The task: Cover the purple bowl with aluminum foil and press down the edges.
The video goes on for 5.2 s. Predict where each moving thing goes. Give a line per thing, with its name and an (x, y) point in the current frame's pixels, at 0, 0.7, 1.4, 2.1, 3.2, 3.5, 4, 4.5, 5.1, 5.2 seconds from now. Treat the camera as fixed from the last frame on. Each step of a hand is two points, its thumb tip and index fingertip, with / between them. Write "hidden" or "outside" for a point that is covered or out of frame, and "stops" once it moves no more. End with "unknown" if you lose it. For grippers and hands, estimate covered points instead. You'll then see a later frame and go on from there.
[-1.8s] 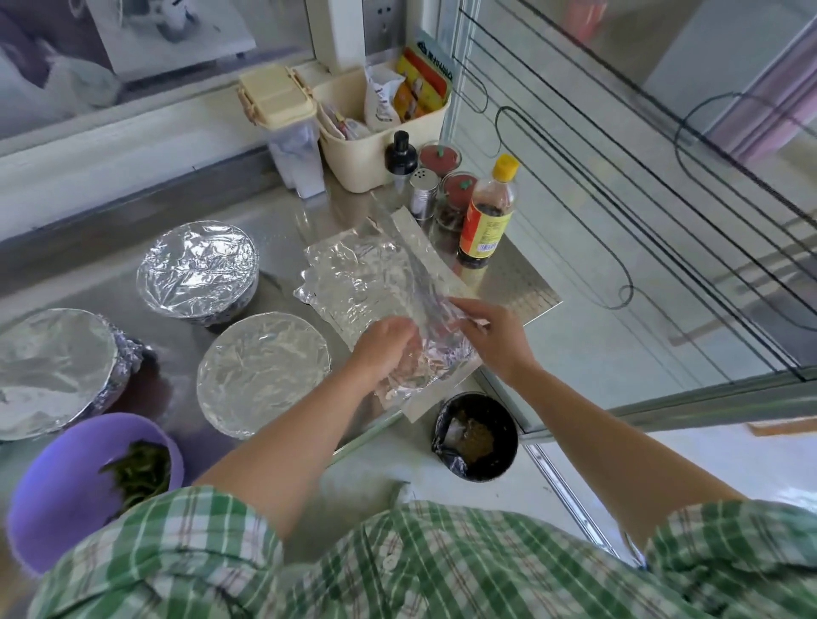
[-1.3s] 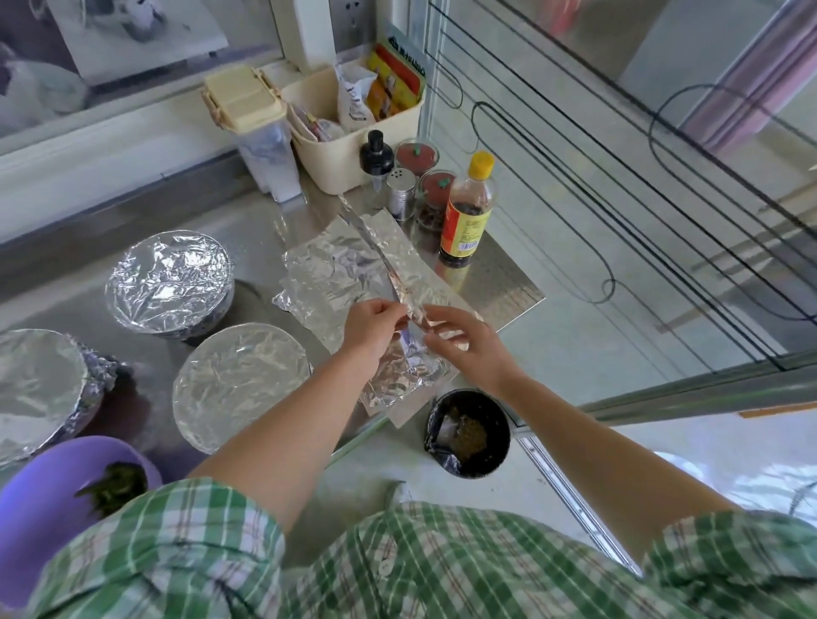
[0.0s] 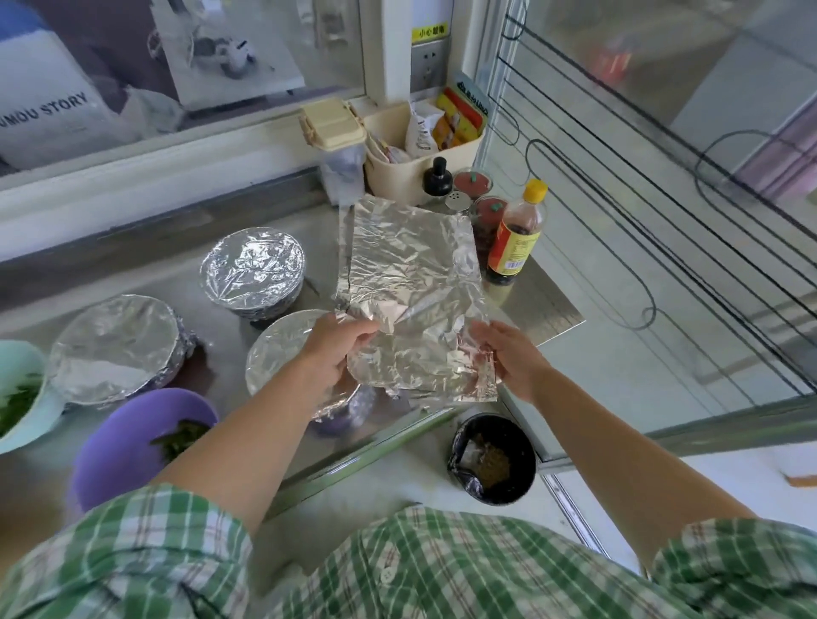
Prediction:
aluminum foil sheet: (415, 300) (105, 429) (133, 474) (130, 489) (125, 486) (129, 493) (106, 489) (106, 494) (110, 502) (114, 502)
left hand: (384, 327)/(374, 334) (42, 471)/(49, 463) (65, 492)/(57, 508) (56, 513)/(50, 525) (59, 505)/(53, 478) (129, 523)/(107, 464) (111, 514)/(94, 450) (136, 544)/(119, 467) (129, 573)/(108, 474) (130, 567)/(105, 479)
right hand: (465, 322)/(465, 337) (206, 451)/(189, 465) (210, 444)/(227, 464) (212, 460)/(215, 468) (218, 473)/(217, 491) (212, 490)/(234, 493) (131, 491)/(129, 430) (128, 506)/(155, 431) (115, 501)/(143, 430) (118, 497)/(145, 431)

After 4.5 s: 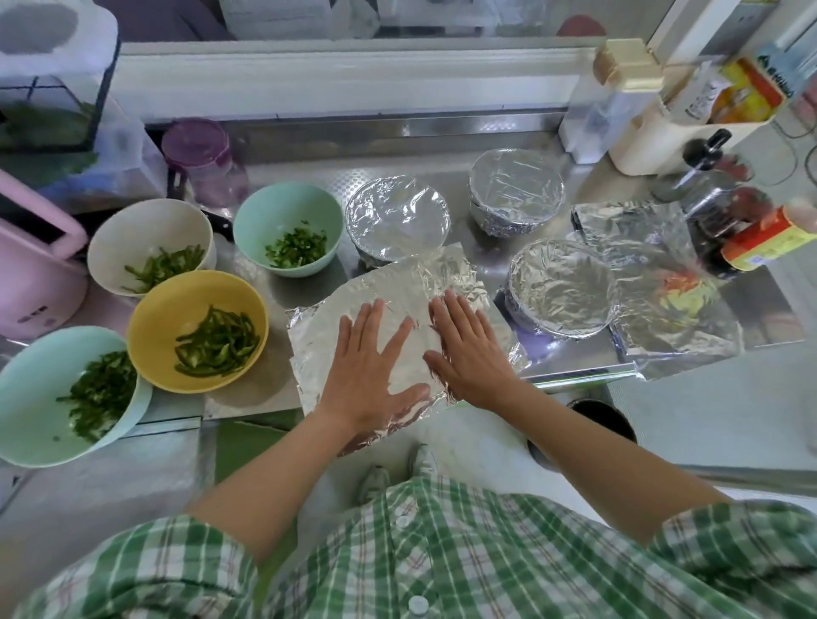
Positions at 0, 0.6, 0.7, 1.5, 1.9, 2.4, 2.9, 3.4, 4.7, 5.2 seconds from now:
aluminum foil sheet: (402, 334) (406, 341) (407, 343) (408, 350) (410, 344) (407, 344) (411, 342) stops
purple bowl of green peppers: hidden hidden hidden (408, 361) (411, 358) (407, 358) (411, 355) (419, 350) stops
left hand: (428, 381)/(406, 317) (437, 399)/(397, 320) (431, 395)/(391, 324) (422, 412)/(370, 315) (420, 408)/(369, 315) (419, 406)/(349, 316) (395, 401)/(366, 328) (382, 387)/(336, 319) (451, 393)/(373, 323) (443, 400)/(366, 322)
right hand: (428, 349)/(440, 298) (417, 341)/(427, 295) (419, 339)/(428, 296) (451, 318)/(444, 297) (461, 319)/(457, 338) (465, 317)/(454, 333) (469, 330)/(460, 337) (480, 348)/(467, 343) (449, 296)/(432, 296) (453, 295)/(446, 320)

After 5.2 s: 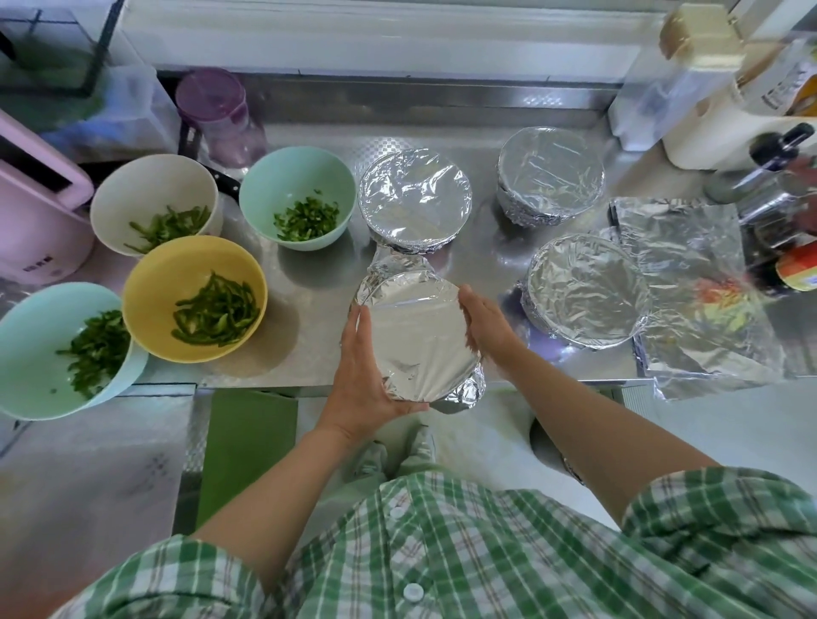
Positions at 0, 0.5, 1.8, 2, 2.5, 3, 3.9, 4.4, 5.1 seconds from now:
aluminum foil sheet: (419, 332) (409, 337) (422, 340) (422, 342) (421, 341) (413, 340) (407, 336) (411, 340) (389, 321)
purple bowl of green peppers: (419, 340) (409, 342) (421, 345) (421, 347) (420, 346) (413, 346) (406, 343) (410, 347) (389, 330)
left hand: (439, 400)/(368, 307) (440, 404)/(378, 300) (401, 286)/(407, 269) (390, 282)/(406, 276) (391, 280)/(388, 265) (417, 409)/(368, 309) (391, 369)/(348, 295) (410, 410)/(365, 295) (381, 350)/(343, 292)
right hand: (464, 287)/(453, 314) (424, 308)/(415, 274) (474, 335)/(481, 319) (478, 334)/(464, 333) (479, 334)/(469, 328) (461, 295)/(445, 293) (464, 302)/(471, 270) (448, 327)/(457, 293) (459, 339)/(443, 316)

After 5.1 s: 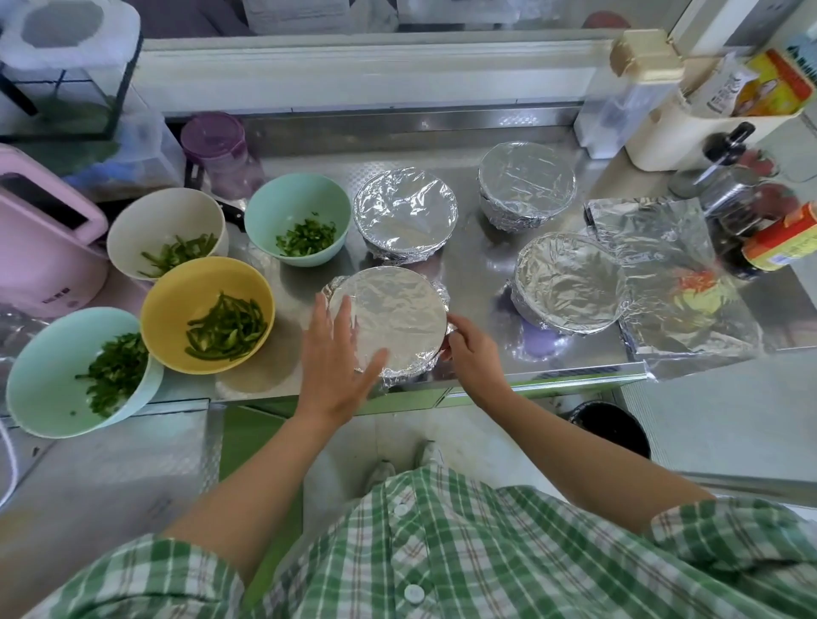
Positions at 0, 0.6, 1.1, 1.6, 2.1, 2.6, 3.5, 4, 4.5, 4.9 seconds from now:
left hand: (385, 347)/(346, 298) (438, 364)/(368, 296) (432, 363)/(357, 297) (434, 360)/(357, 296) (432, 363)/(359, 293) (430, 362)/(361, 289) (391, 377)/(341, 306) (415, 363)/(336, 298) stops
right hand: (456, 335)/(440, 316) (443, 346)/(443, 325) (439, 349)/(443, 339) (438, 347)/(443, 340) (437, 356)/(432, 344) (432, 346)/(433, 342) (410, 359)/(421, 353) (433, 348)/(438, 322) (422, 340)/(427, 337) (427, 347)/(429, 343)

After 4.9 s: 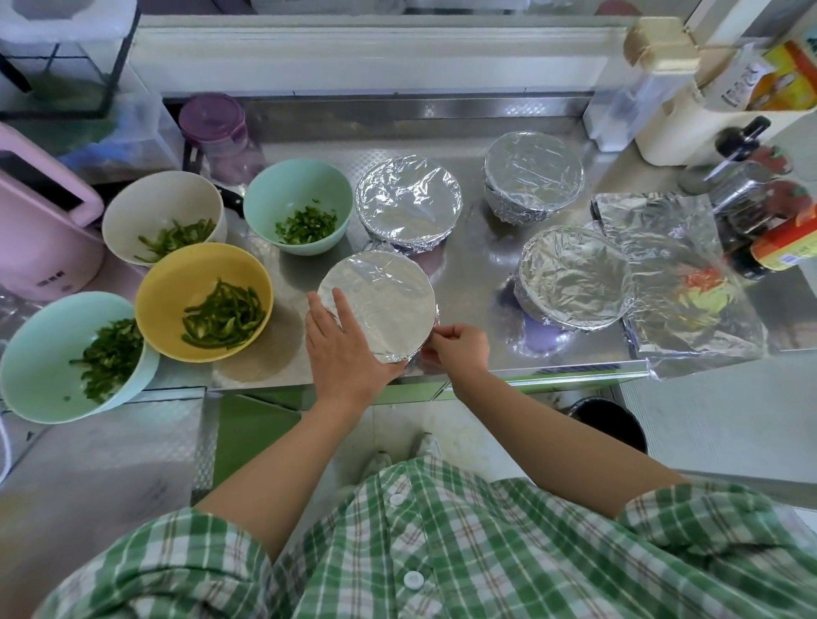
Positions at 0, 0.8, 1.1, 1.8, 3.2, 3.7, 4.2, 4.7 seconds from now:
left hand: (414, 356)/(331, 290) (409, 363)/(333, 293) (410, 363)/(334, 293) (411, 368)/(333, 296) stops
right hand: (428, 340)/(429, 336) (434, 351)/(416, 343) (431, 351)/(409, 336) (423, 354)/(406, 348) (427, 363)/(417, 358) (435, 357)/(411, 362) (428, 350)/(402, 357) (449, 331)/(441, 330)

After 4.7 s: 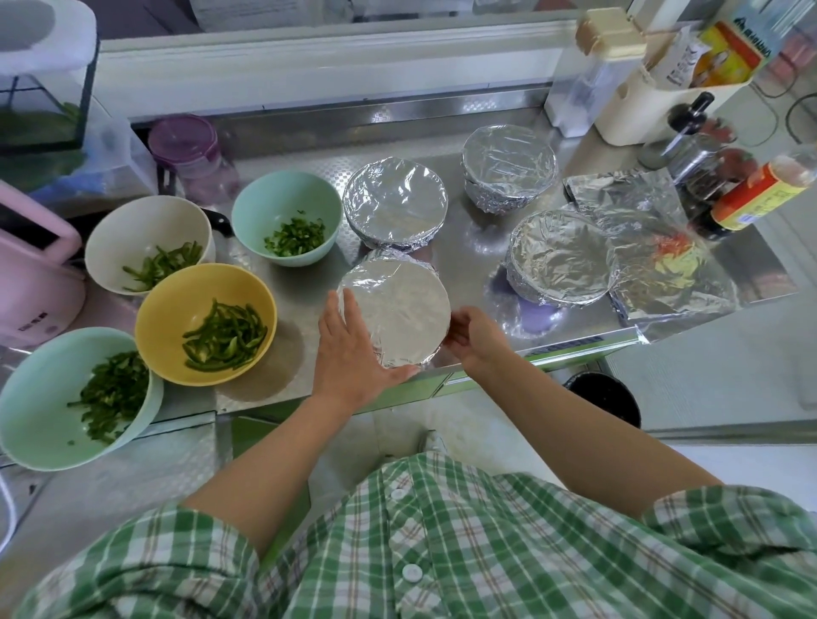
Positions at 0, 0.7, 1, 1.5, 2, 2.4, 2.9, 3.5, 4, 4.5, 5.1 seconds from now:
aluminum foil sheet: (396, 310) (402, 311) (403, 312) (403, 312) (389, 314) (374, 323) (370, 321) (373, 321) (377, 321) (378, 323) (387, 323)
purple bowl of green peppers: (396, 319) (402, 320) (403, 321) (403, 321) (389, 324) (374, 331) (371, 330) (373, 330) (378, 330) (379, 332) (388, 332)
left hand: (421, 366)/(342, 290) (426, 368)/(350, 289) (429, 367)/(350, 289) (428, 366)/(349, 288) (384, 373)/(353, 296) (433, 372)/(352, 291) (422, 364)/(338, 298) (415, 372)/(344, 294) (410, 378)/(348, 294) (406, 383)/(351, 292) (399, 386)/(356, 290)
right hand: (453, 322)/(446, 322) (449, 332)/(450, 329) (450, 332)/(452, 334) (437, 351)/(442, 353) (443, 326)/(438, 315) (443, 337)/(434, 303) (428, 336)/(427, 327) (428, 334)/(432, 338) (445, 311)/(424, 293) (439, 326)/(430, 316) (439, 338)/(443, 324)

